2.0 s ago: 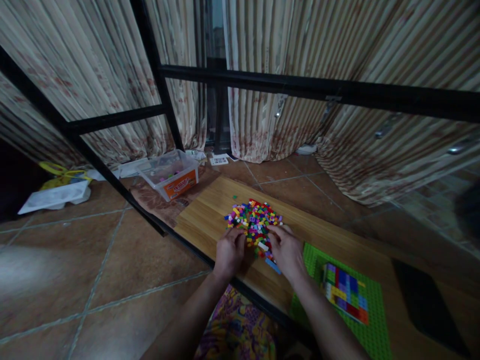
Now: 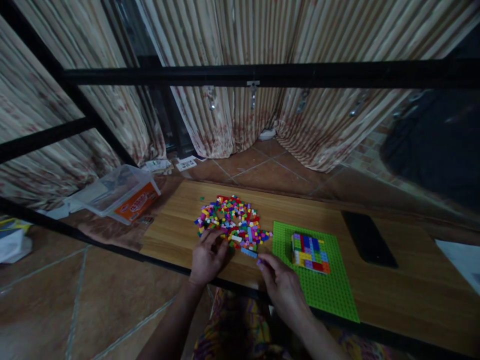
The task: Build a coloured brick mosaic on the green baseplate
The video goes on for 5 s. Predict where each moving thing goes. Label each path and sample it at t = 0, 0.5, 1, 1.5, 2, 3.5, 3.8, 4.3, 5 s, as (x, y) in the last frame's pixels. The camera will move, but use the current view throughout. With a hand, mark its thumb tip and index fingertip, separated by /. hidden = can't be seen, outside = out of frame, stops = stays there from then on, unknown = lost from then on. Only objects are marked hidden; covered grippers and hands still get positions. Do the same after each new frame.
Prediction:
small purple brick: (259, 262) (259, 242) hidden hidden hidden hidden hidden hidden hidden
small dark brick: hidden hidden hidden hidden hidden hidden (236, 224) (234, 245) (242, 240)
left hand: (225, 242)/(226, 233) (222, 242)/(226, 241) (222, 239)/(223, 228) (223, 238)/(223, 237) (226, 242)/(228, 241) (220, 227)/(226, 226) (233, 224)/(235, 223) (232, 243)/(235, 248) (198, 225)/(204, 221)
right hand: (263, 264)/(256, 257) (265, 243)/(257, 241) (242, 244)/(237, 246) (250, 231)/(244, 226) (250, 233)/(243, 230) (238, 219)/(237, 219) (237, 228)/(234, 227) (234, 248)/(234, 245) (245, 236)/(244, 235)

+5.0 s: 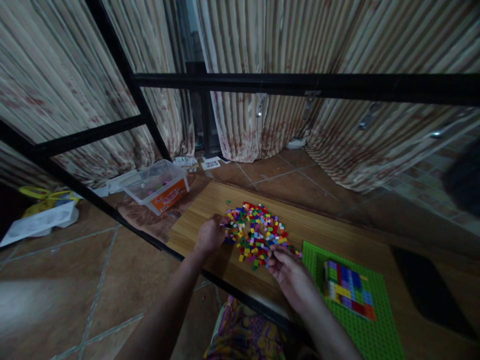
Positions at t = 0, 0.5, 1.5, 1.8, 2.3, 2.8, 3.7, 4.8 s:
small white brick: hidden (259, 246) (293, 259) (298, 271) (333, 285) (339, 288) (326, 279) (332, 285)
left hand: (222, 228)/(228, 224) (260, 248)/(260, 252) (262, 232)/(269, 230) (297, 274)/(303, 274) (328, 292)/(338, 294) (335, 291)/(344, 296) (316, 301)/(337, 288) (319, 307)/(333, 289)
right hand: (274, 251)/(272, 249) (262, 245)/(259, 247) (301, 257)/(296, 259) (303, 274)/(298, 283) outside/(295, 359) outside outside (343, 301)/(336, 294)

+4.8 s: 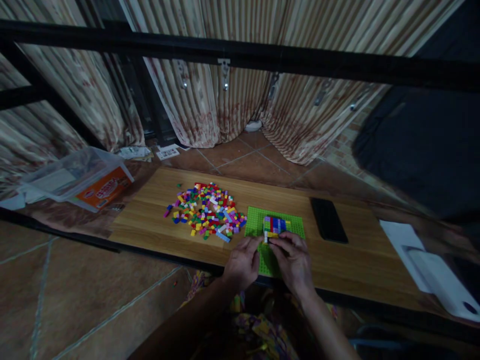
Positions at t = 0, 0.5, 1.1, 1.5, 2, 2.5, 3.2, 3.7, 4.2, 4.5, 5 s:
green baseplate with brick mosaic: (275, 241) (275, 241) (275, 241) (276, 243) (284, 258) (273, 255) (272, 234) stops
long light blue brick: (223, 237) (223, 237) (223, 237) (223, 237) (223, 237) (223, 237) (223, 237) (223, 237) (222, 236) (236, 228) (262, 219)
left hand: (257, 254)/(266, 238) (259, 257)/(271, 242) (262, 257)/(272, 242) (259, 255)/(265, 238) (268, 239)/(274, 235) (263, 224)/(266, 216) (286, 222)/(277, 203) (216, 243)/(229, 234) (217, 237)/(223, 234) (234, 228)/(237, 225) (260, 220)/(264, 214)
right hand: (272, 244)/(269, 242) (273, 243)/(271, 241) (275, 247)/(270, 243) (284, 225)/(278, 218) (306, 250)/(303, 244) (294, 252)/(291, 249) (289, 225)/(287, 223) stops

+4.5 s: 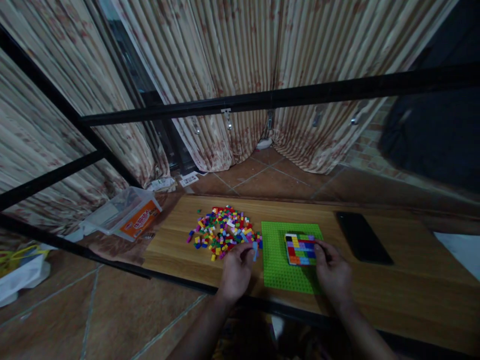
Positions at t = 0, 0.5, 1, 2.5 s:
long light blue brick: (255, 251) (283, 239) (287, 236) (289, 236)
left hand: (253, 251)/(256, 247) (280, 241)/(283, 233) (289, 241)/(287, 232) (293, 241)/(293, 229)

